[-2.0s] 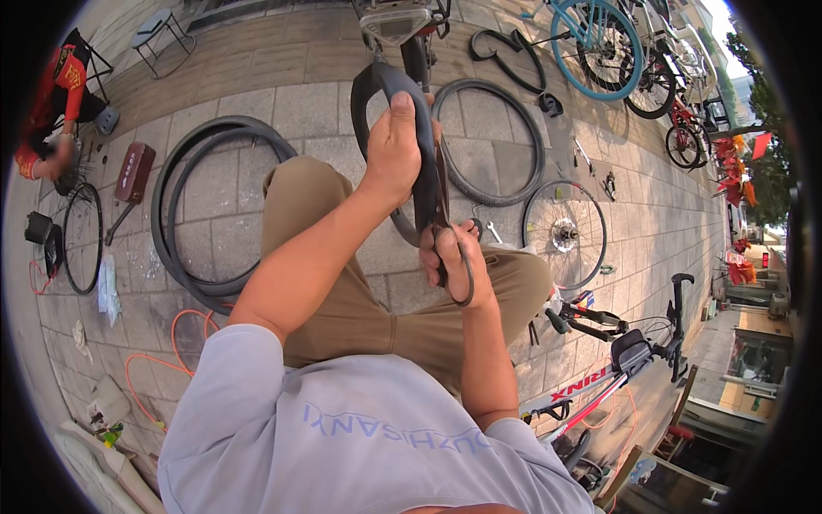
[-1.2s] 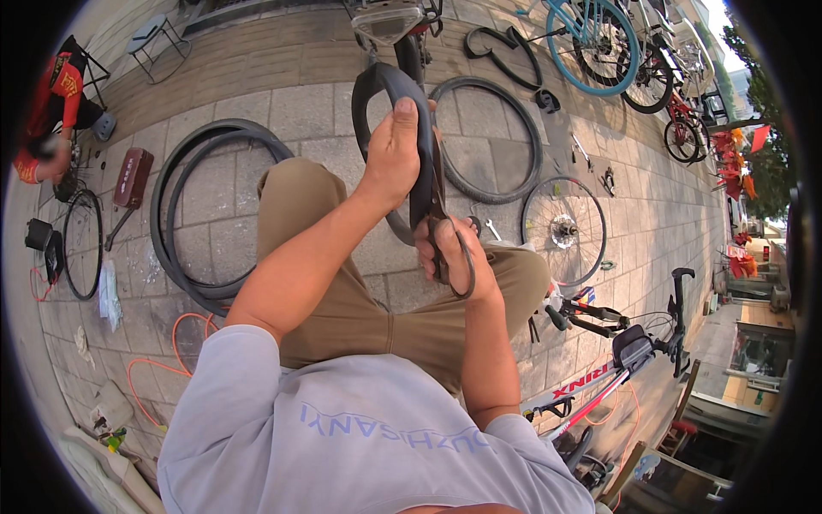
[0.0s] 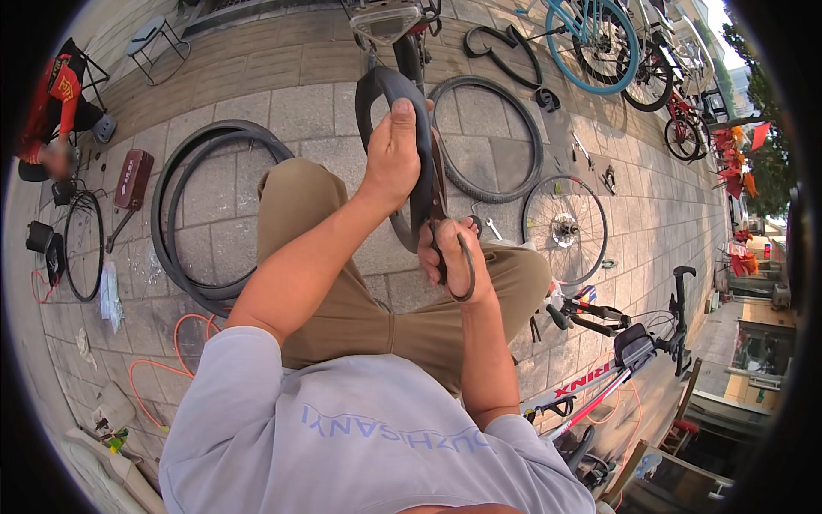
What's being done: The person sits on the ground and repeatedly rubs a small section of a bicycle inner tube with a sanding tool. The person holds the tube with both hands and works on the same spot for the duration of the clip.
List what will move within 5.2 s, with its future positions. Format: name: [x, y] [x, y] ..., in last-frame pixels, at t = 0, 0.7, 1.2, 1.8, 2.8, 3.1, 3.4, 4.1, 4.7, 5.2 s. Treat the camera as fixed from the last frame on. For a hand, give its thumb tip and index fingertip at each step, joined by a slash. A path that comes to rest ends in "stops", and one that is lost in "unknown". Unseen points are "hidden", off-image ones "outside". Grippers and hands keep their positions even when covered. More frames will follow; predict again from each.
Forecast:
left hand: [401, 99]/[433, 109] [409, 100]/[435, 107] [406, 100]/[433, 106] [416, 108]/[440, 112] [397, 90]/[435, 108] [395, 89]/[431, 101] [392, 90]/[433, 105] [407, 99]/[439, 110] [408, 100]/[440, 113] [384, 81]/[428, 98]

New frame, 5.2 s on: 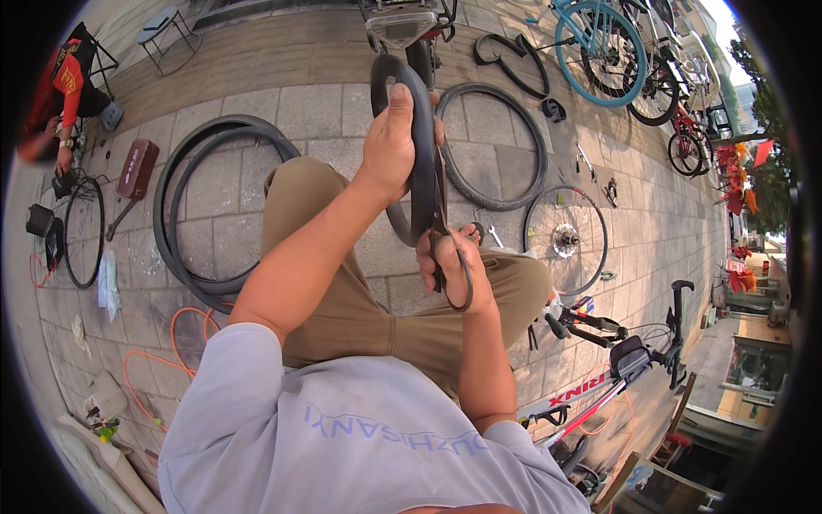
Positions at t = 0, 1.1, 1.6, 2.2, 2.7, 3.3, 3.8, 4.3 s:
black bicycle inner tube: [423, 152] [435, 151] [433, 151] [420, 145] [413, 142] [397, 135] [403, 139] [400, 142]
large metal scissors: [439, 221] [446, 207] [445, 205] [440, 219] [433, 198] [422, 196] stops
left hand: [398, 84]/[439, 103] [414, 99]/[438, 108] [410, 98]/[439, 111] [398, 78]/[433, 95] [386, 81]/[409, 86] [369, 81]/[387, 84] [384, 93]/[398, 96] [381, 98]/[391, 100]
right hand: [443, 235]/[424, 253] [450, 218]/[429, 240] [455, 213]/[428, 239] [435, 231]/[428, 250] [443, 207]/[416, 229] [426, 205]/[414, 232] [428, 205]/[411, 228] [432, 202]/[414, 230]

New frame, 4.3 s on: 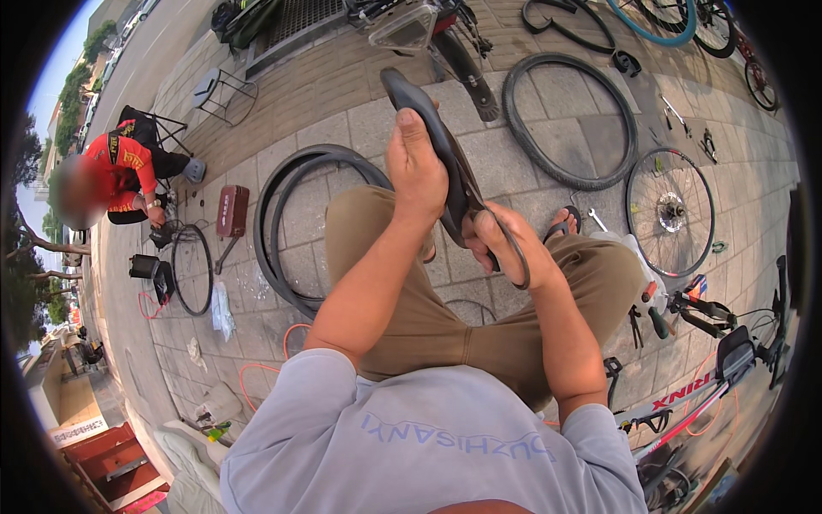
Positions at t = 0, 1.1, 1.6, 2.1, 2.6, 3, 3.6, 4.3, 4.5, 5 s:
black bicycle inner tube: [444, 152] [458, 155] [434, 139] [427, 132] [414, 138] [414, 143] [423, 145] [421, 143] [409, 139] [419, 147]
large metal scissors: [475, 203] [480, 194] [485, 206] [467, 181] [463, 190] [462, 193] [458, 190] [460, 191] [467, 195] [460, 198]
left hand: [402, 116]/[428, 108] [426, 126]/[439, 120] [372, 82]/[426, 84] [366, 94]/[398, 90] [358, 103]/[390, 100] [358, 104]/[393, 101] [375, 111]/[405, 106] [373, 113]/[403, 107] [350, 90]/[400, 87] [355, 102]/[392, 98]
right hand: [480, 214]/[478, 241] [483, 204]/[477, 236] [475, 219]/[485, 233] [470, 197]/[470, 215] [459, 202]/[472, 228] [453, 208]/[472, 233] [463, 199]/[466, 229] [456, 205]/[474, 232] [463, 212]/[481, 229] [463, 208]/[470, 230]

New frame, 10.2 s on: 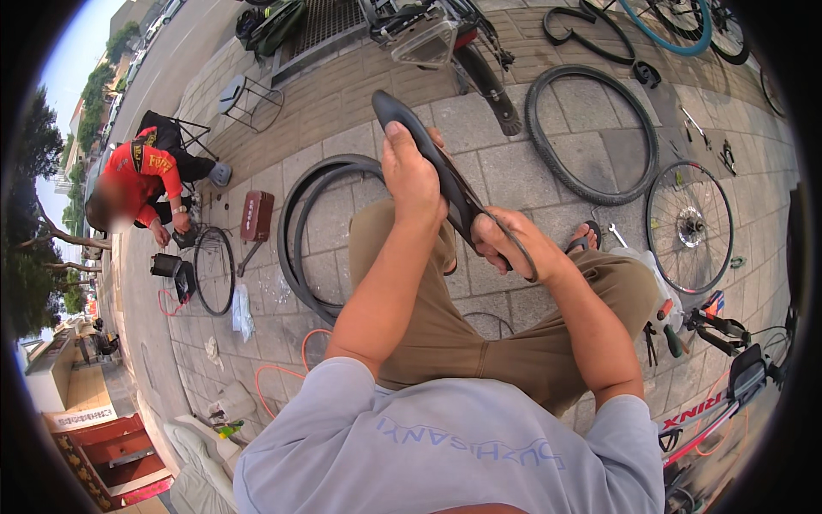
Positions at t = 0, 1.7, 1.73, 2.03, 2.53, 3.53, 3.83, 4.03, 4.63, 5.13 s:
left hand: [390, 123]/[418, 123] [382, 110]/[419, 106] [384, 111]/[420, 108] [397, 121]/[429, 127] [389, 122]/[425, 130] [411, 129]/[437, 136] [391, 116]/[431, 117] [383, 108]/[418, 106] [393, 127]/[426, 135] [391, 128]/[422, 136]

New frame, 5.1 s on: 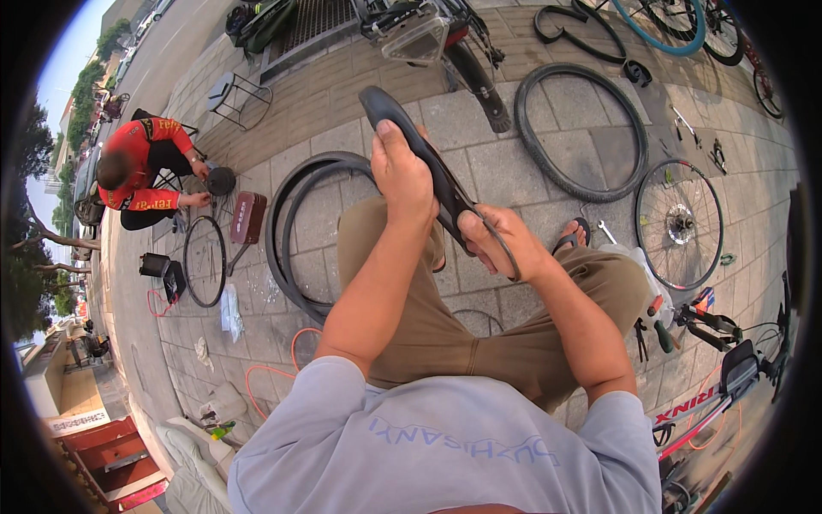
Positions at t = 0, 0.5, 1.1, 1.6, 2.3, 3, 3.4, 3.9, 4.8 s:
left hand: [380, 124]/[411, 132] [400, 127]/[425, 137] [399, 127]/[423, 138] [375, 103]/[407, 108] [384, 117]/[415, 127] [378, 120]/[407, 128] [398, 123]/[424, 131] [393, 125]/[421, 132] [387, 110]/[421, 123]

